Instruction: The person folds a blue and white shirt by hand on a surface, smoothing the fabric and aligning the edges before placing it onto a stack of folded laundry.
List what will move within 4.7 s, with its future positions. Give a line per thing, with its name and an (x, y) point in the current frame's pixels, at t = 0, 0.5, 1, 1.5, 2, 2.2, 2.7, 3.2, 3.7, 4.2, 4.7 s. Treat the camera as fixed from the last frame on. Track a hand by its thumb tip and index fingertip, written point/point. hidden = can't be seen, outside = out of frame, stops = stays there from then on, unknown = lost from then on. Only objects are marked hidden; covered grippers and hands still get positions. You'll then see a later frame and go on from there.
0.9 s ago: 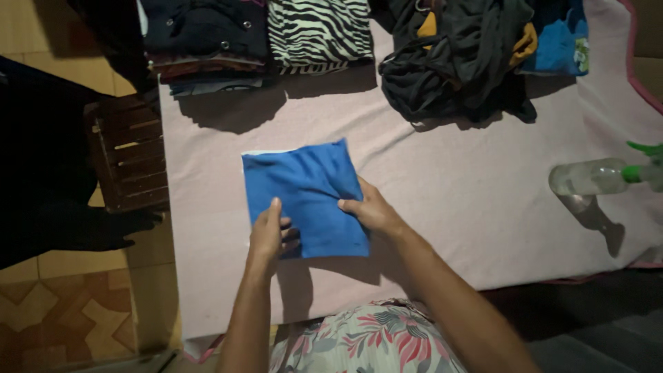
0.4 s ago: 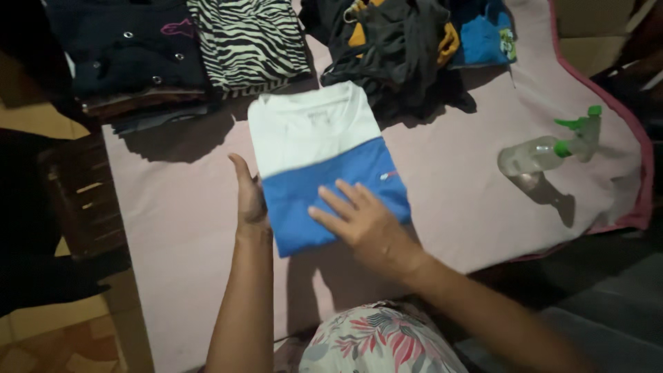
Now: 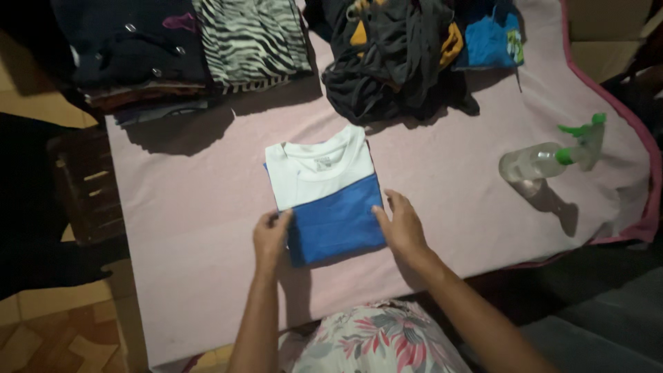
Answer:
blue and white shirt: (324, 199) (326, 209) (293, 145) (238, 28) (238, 29) (235, 25) (236, 31) (237, 30) (239, 35) stops
left hand: (286, 212)/(284, 215) (303, 218)/(306, 212) (255, 156)/(250, 127) (202, 40)/(189, 11) (206, 43)/(182, 13) (189, 37)/(167, 0) (249, 33)/(225, 5) (253, 34)/(232, 3) (251, 48)/(216, 24) (290, 110)/(256, 84) (355, 106)/(347, 87)
right hand: (376, 212)/(384, 197) (358, 205)/(356, 204) (332, 135)/(316, 120) (277, 17)/outside (280, 33)/(289, 12) (282, 23)/outside (254, 42)/(250, 19) (261, 40)/(258, 16) (294, 64)/(296, 38) (370, 62)/(376, 35) (446, 40)/(446, 40)

